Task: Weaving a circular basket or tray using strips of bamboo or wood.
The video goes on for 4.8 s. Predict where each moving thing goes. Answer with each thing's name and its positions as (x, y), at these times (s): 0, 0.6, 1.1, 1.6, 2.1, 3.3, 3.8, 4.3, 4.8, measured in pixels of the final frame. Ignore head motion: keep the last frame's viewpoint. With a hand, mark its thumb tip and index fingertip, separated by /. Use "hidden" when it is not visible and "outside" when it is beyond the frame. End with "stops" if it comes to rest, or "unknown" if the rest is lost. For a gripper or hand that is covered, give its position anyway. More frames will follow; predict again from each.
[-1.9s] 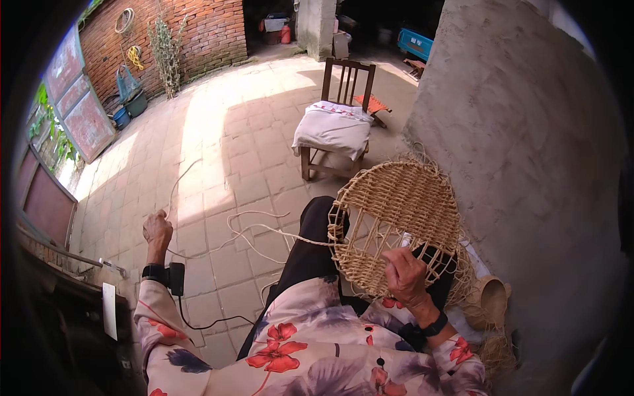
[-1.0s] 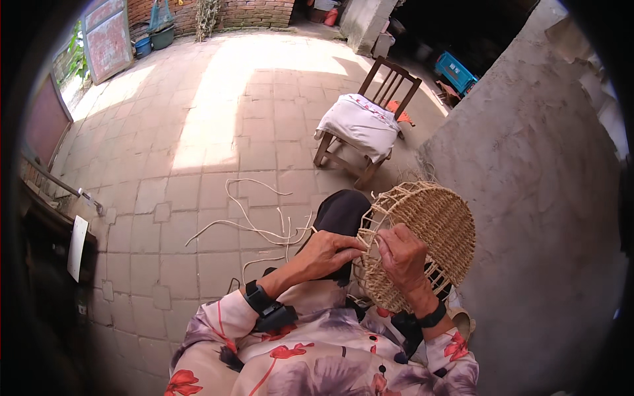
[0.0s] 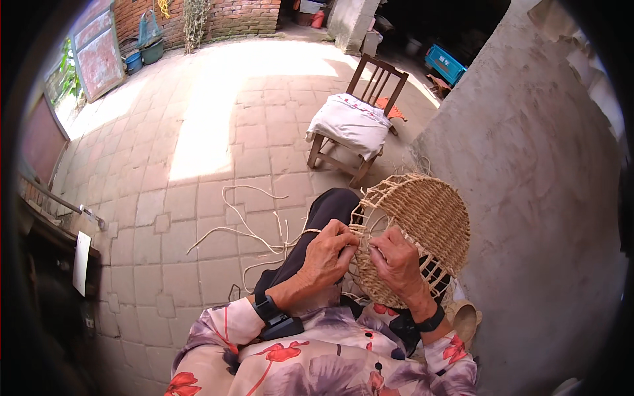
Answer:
round woven basket: (411, 238) (408, 239) (396, 240) (397, 239) (403, 234) stops
long straw weaving strand: (309, 232) (310, 231) (437, 261) (390, 271) (362, 254) (353, 257) (355, 256) (354, 248) (351, 253)
left hand: (357, 248)/(355, 241) (351, 244)/(351, 244) (339, 245)/(337, 250) (345, 259)/(343, 254) (342, 260)/(344, 253) (334, 243)/(330, 245) (340, 247)/(336, 244) (347, 248)/(339, 238) (351, 260)/(343, 250)
right hand: (373, 249)/(373, 244) (362, 243)/(364, 237) (512, 268)/(516, 267) (436, 295)/(428, 293) (387, 262)/(364, 252) (375, 264)/(371, 258) (373, 263)/(372, 257) (365, 257)/(364, 248) (360, 255)/(360, 251)

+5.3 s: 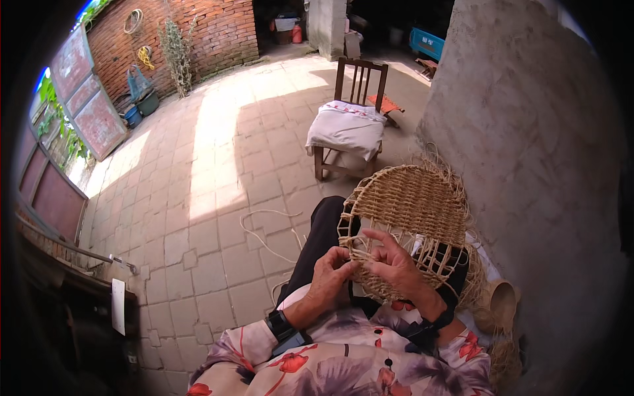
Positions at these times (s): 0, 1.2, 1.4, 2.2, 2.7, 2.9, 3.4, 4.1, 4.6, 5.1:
long straw weaving strand: (361, 256) (369, 259) (371, 261) (406, 241) (389, 254) (389, 262) (393, 248) (402, 229) (379, 240) (427, 273)
left hand: (355, 263)/(352, 258) (354, 263)/(353, 260) (353, 263)/(353, 260) (359, 255)/(360, 253) (359, 262)/(357, 256) (359, 260)/(356, 256) (359, 259)/(365, 252) (383, 257)/(379, 256) (382, 265)/(379, 260) (391, 267)/(394, 256)
right hand: (371, 264)/(366, 236) (398, 281)/(377, 270) (405, 260)/(380, 262) (400, 240)/(393, 240) (368, 242)/(371, 236) (370, 244)/(370, 236) (398, 259)/(397, 251) (402, 236)/(399, 234) (384, 247)/(384, 241) (460, 260)/(450, 262)

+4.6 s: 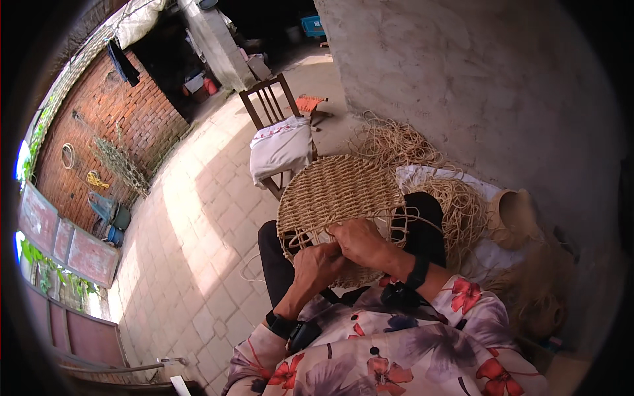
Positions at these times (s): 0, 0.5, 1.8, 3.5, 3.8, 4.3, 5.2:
long straw weaving strand: (332, 235) (395, 238) (376, 220) (411, 239) (408, 240) (420, 243) (416, 247)
left hand: (343, 255)/(341, 252) (350, 254)/(347, 243) (360, 260)/(353, 252) (363, 229)/(363, 220) (348, 244)/(349, 240) (349, 257)/(351, 252) (351, 256)/(353, 250)
right hand: (340, 238)/(338, 232) (420, 210)/(414, 216) (382, 230)/(374, 213) (430, 239)/(435, 234) (423, 240)/(424, 235) (446, 235)/(446, 229) (431, 238)/(435, 234)

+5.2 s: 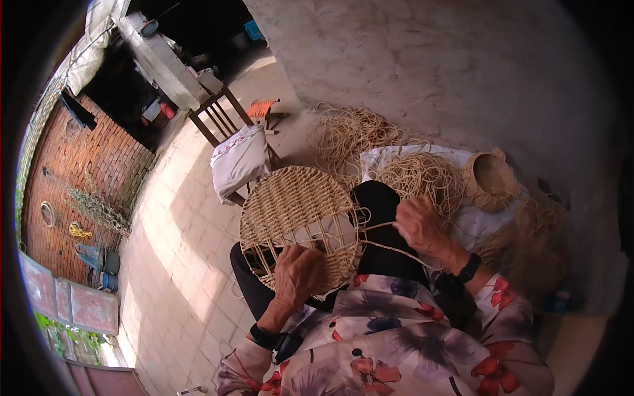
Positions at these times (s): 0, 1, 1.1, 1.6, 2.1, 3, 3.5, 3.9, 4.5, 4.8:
long straw weaving strand: (386, 238) (358, 242) (343, 238) (381, 212) (382, 215) (412, 219) (432, 201) (393, 211) (381, 218) (372, 216)
left hand: (318, 262)/(319, 256) (346, 263)/(348, 249) (346, 265)/(348, 250) (349, 254)/(355, 241) (351, 242)/(353, 238) (363, 239)/(360, 235) (365, 238)/(362, 234) (333, 237)/(329, 238) (345, 230)/(348, 213) (337, 242)/(338, 225)
right hand: (400, 225)/(404, 220) (374, 237)/(377, 234) (352, 237)/(354, 232) (373, 261)/(376, 256) (374, 247)/(364, 235) (461, 189)/(450, 197) (502, 151)/(505, 164) (431, 217)/(434, 216) (359, 261)/(351, 238) (364, 249)/(352, 235)

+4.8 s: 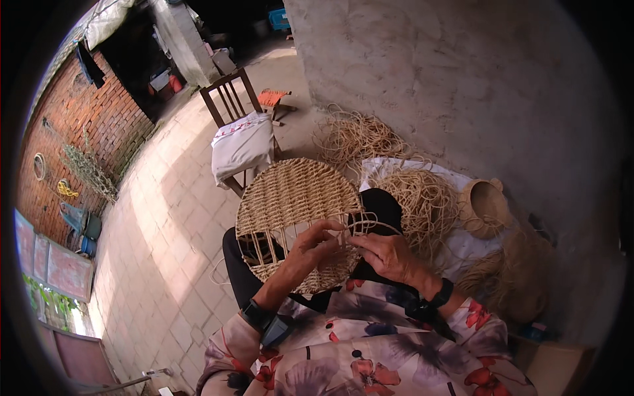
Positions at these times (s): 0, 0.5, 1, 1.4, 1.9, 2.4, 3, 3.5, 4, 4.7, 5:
long straw weaving strand: (374, 224) (365, 237) (327, 240) (319, 238) (269, 251) (295, 246) (259, 253) (252, 261) (268, 253) (238, 261) (230, 283)
left hand: (336, 244)/(339, 228) (288, 251)/(299, 240) (315, 238)/(323, 215) (312, 246)/(318, 229) (263, 251)/(267, 239) (301, 247)/(306, 224) (235, 252)/(232, 243) (258, 251)/(255, 240) (274, 252)/(277, 236) (228, 259)/(224, 253) (180, 292)/(185, 293)
right hand: (361, 255)/(352, 239) (314, 247)/(302, 238) (343, 239)/(347, 239) (338, 226)/(340, 222) (302, 251)/(299, 246) (310, 243)/(312, 238) (340, 225)/(338, 221) (281, 260)/(278, 252) (282, 250)/(283, 244) (365, 205)/(364, 203) (371, 209)/(371, 203)

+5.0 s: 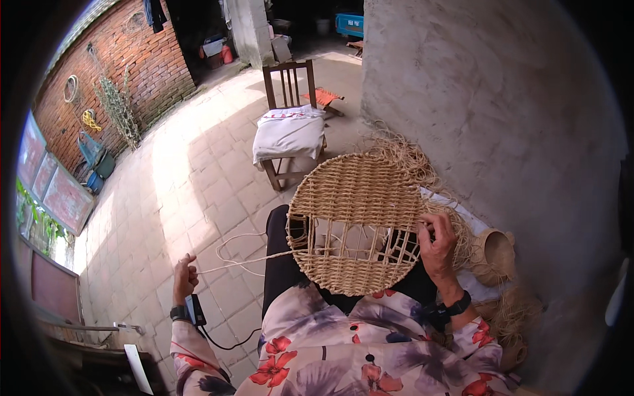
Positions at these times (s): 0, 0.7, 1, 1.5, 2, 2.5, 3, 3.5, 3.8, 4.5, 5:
long straw weaving strand: (248, 260) (280, 257) (280, 257) (280, 257) (280, 257) (280, 257) (297, 249) (297, 249) (301, 247) (259, 253) (262, 266)
left hand: (191, 254)/(195, 258) (298, 244)/(291, 227) (338, 247)/(341, 240) (348, 259)/(345, 254) (349, 258)/(343, 256) (347, 257)/(345, 254) (295, 250)/(290, 242) (295, 252)/(293, 250) (298, 247)/(299, 246) (314, 246)/(311, 245) (317, 248)/(316, 243)
right hand: (422, 225)/(424, 219) (417, 217)/(421, 210) (393, 253)/(388, 244) (410, 254)/(401, 245) (412, 264)/(399, 254) (396, 264)/(391, 257) (357, 251)/(348, 245) (346, 251)/(335, 245) (351, 250)/(341, 244) (327, 241)/(322, 237) (323, 235)/(318, 230)

